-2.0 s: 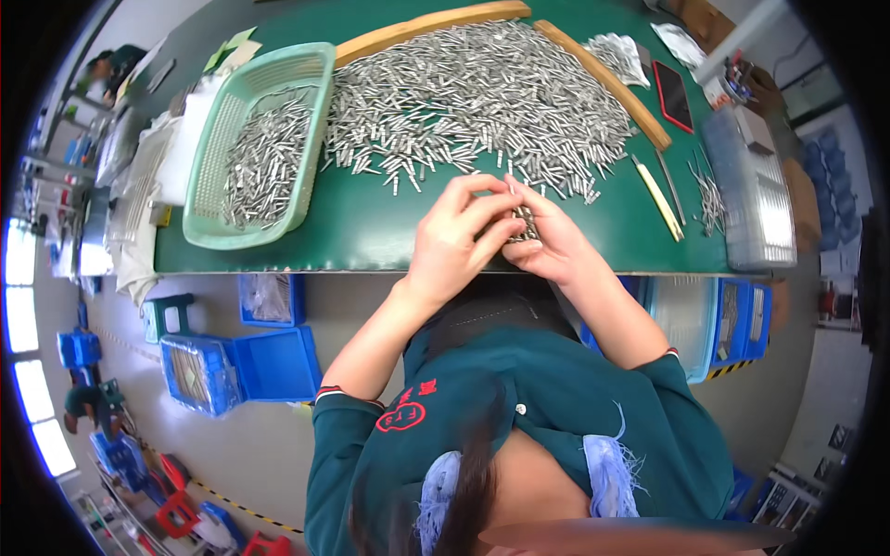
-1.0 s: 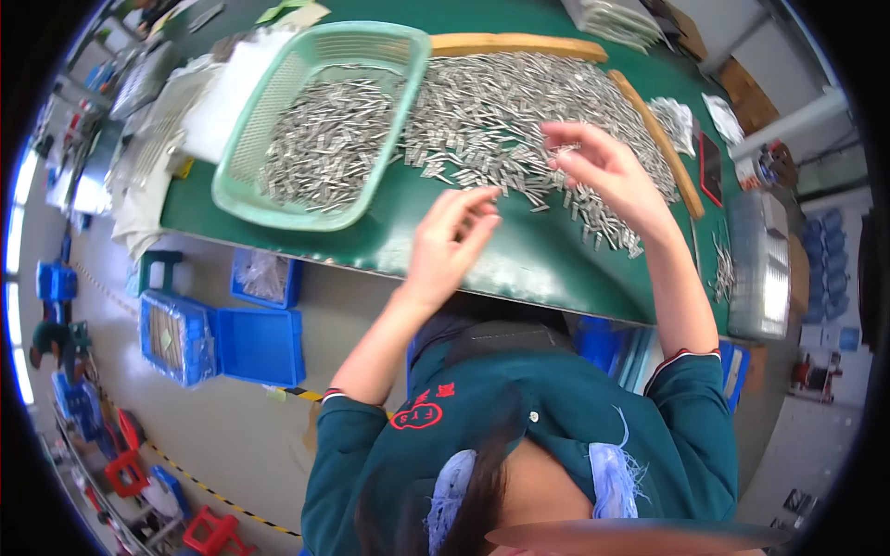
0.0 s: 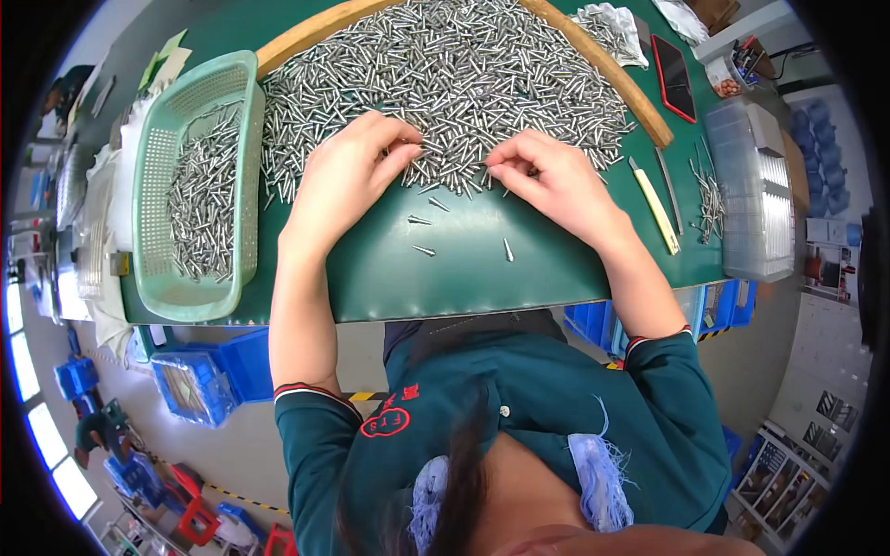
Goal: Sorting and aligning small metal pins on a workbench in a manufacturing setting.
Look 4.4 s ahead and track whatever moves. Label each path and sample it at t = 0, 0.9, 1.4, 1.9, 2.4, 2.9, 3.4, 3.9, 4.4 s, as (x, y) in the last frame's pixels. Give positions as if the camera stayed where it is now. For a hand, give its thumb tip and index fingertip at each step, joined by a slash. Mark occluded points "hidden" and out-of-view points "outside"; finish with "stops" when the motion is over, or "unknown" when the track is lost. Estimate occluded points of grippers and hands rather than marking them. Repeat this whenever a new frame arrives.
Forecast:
bunch of small metal pins: hidden hidden (458, 178) (473, 173) (494, 154) (483, 173) (483, 162) (483, 152) (474, 142)
left hand: (415, 152)/(410, 140) (406, 207)/(407, 198) (446, 174)/(447, 159) (468, 177)/(463, 158) (469, 181)/(469, 134) (444, 198)/(438, 147) (463, 173)/(469, 152) (449, 135)/(459, 123) (461, 150)/(463, 135)
right hand: (499, 175)/(495, 165) (499, 217)/(495, 208) (474, 199)/(467, 192) (484, 177)/(476, 171) (508, 133)/(489, 144) (482, 173)/(475, 164) (482, 169)/(487, 155) (489, 163)/(493, 157) (486, 142)/(480, 138)

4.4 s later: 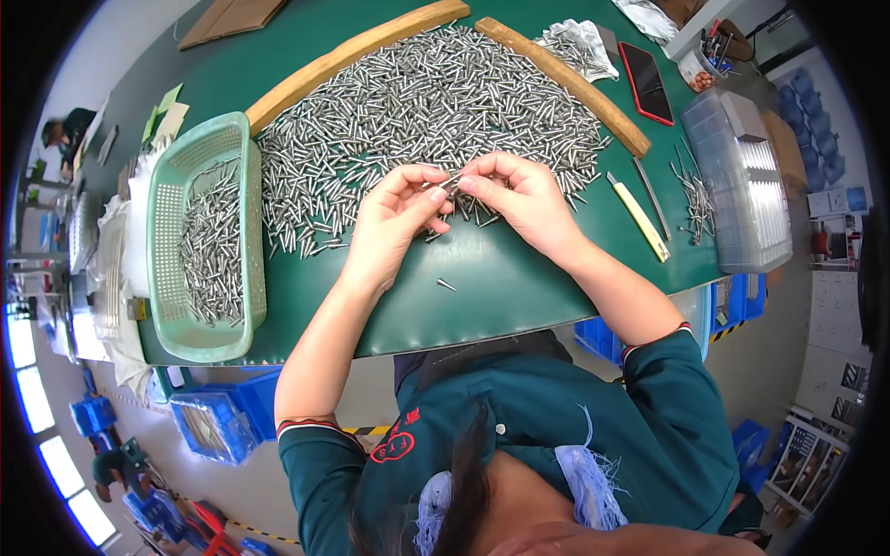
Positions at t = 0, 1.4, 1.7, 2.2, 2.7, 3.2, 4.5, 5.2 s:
bunch of small metal pins: (452, 182) (463, 196) (456, 204) (452, 203) (442, 195) (447, 197) (483, 206) (493, 223)
left hand: (441, 191)/(442, 176) (451, 206)/(461, 195) (453, 209)/(462, 202) (450, 209)/(460, 201) (421, 180)/(434, 165) (440, 197)/(450, 176) (402, 172)/(414, 150) (443, 194)/(450, 147)
right hand: (462, 181)/(458, 178) (469, 177)/(463, 182) (459, 214)/(460, 198) (460, 207)/(459, 195) (457, 196)/(447, 211) (455, 201)/(442, 201) (478, 169)/(458, 188) (457, 191)/(453, 208)

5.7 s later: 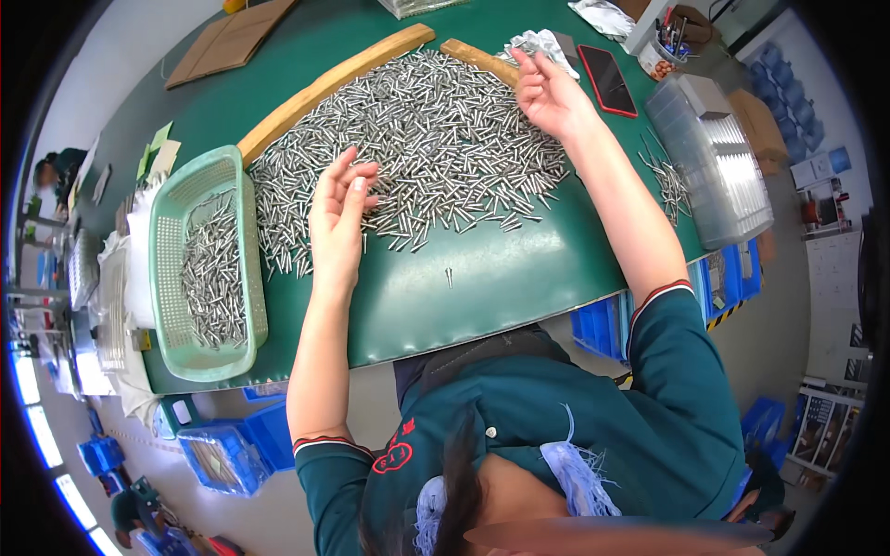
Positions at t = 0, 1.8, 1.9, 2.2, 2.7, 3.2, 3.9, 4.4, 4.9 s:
bunch of small metal pins: hidden (449, 227) (451, 228) (455, 236) (429, 200) (428, 198) (438, 206) (458, 202) (456, 220)
left hand: (360, 177)/(355, 149) (410, 219)/(402, 212) (412, 218)/(405, 210) (415, 210)/(412, 202) (416, 204)/(415, 198) (422, 205)/(423, 193) (442, 222)/(434, 190) (440, 228)/(430, 186) (424, 257)/(424, 242)
right hand: (536, 52)/(512, 52) (445, 239)/(448, 226) (447, 241)/(451, 227) (453, 249)/(457, 237) (436, 216)/(435, 214) (435, 203)/(425, 203) (443, 184)/(427, 212) (452, 172)/(447, 203) (443, 229)/(445, 224)

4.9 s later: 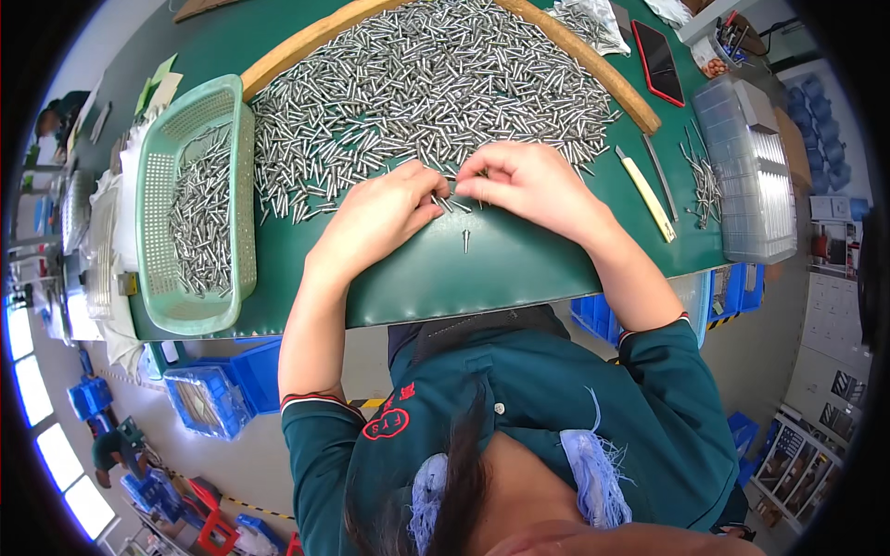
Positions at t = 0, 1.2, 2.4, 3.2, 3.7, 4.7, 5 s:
bunch of small metal pins: (480, 178) (449, 163) (463, 155) (524, 120) (557, 103) hidden hidden
left hand: (437, 213)/(439, 197) (437, 162)/(433, 151) (425, 147)/(432, 141) (421, 142)/(424, 119) (413, 161)/(414, 135) (413, 194)/(411, 191) (409, 190)/(407, 182)
right hand: (464, 186)/(466, 180) (460, 165)/(451, 162) (475, 137)/(467, 158) (560, 29)/(544, 36) (552, 53)/(518, 54) (449, 200)/(450, 185) (461, 154)/(460, 154)

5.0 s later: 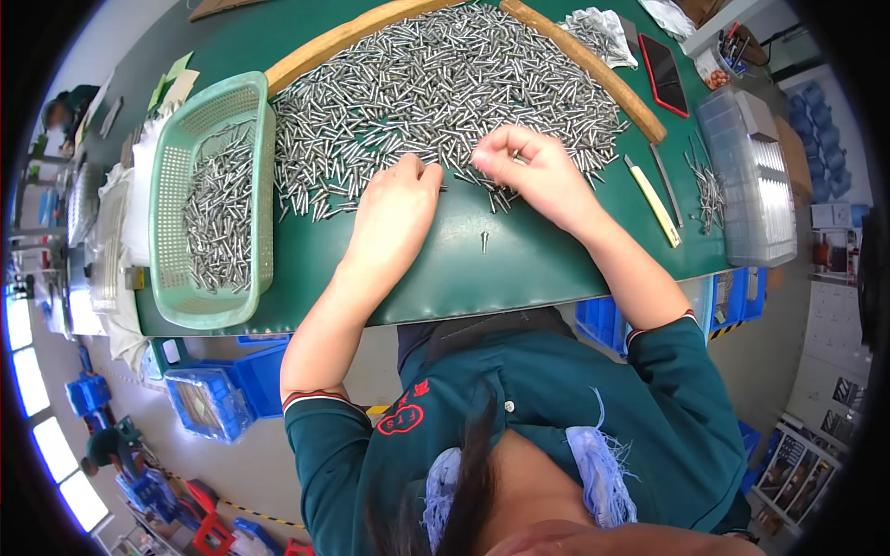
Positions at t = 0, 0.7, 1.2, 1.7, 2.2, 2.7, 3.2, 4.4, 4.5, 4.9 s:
left hand: (426, 194)/(425, 186) (418, 185)/(423, 175) (455, 162)/(460, 148) (459, 165)/(465, 155) (449, 158)/(453, 148) (444, 150)/(451, 139) (469, 174)/(472, 151) (458, 194)/(462, 177) (449, 197)/(449, 181) (450, 197)/(452, 179)
right hand: (478, 160)/(477, 160) (490, 151)/(472, 147) (472, 172)/(471, 169) (472, 172)/(471, 168) (550, 70)/(535, 75) (551, 52)/(533, 58) (474, 151)/(464, 178) (494, 153)/(490, 164) (488, 183)/(489, 176) (489, 204)/(494, 192)

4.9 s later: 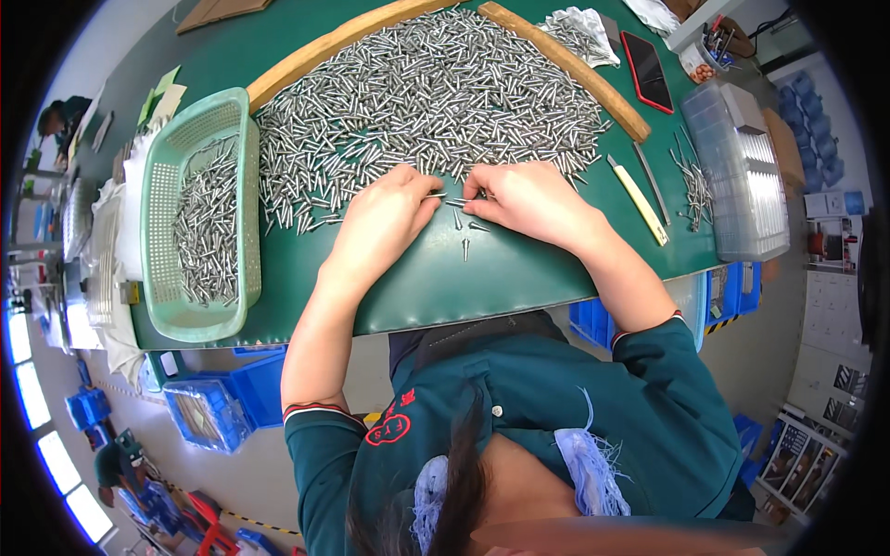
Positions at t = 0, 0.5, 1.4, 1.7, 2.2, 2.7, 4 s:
bunch of small metal pins: hidden (453, 171) (461, 171) (463, 171) (510, 179) hidden (449, 163)
left hand: (433, 205)/(435, 187) (442, 172)/(450, 162) (454, 185)/(458, 156) (464, 200)/(464, 150) (450, 184)/(455, 145) (421, 199)/(414, 192) (440, 167)/(445, 153)
right hand: (473, 210)/(478, 197) (462, 177)/(462, 171) (458, 159)/(464, 183) (467, 142)/(462, 179) (491, 135)/(498, 172) (462, 203)/(464, 190) (453, 170)/(450, 172)

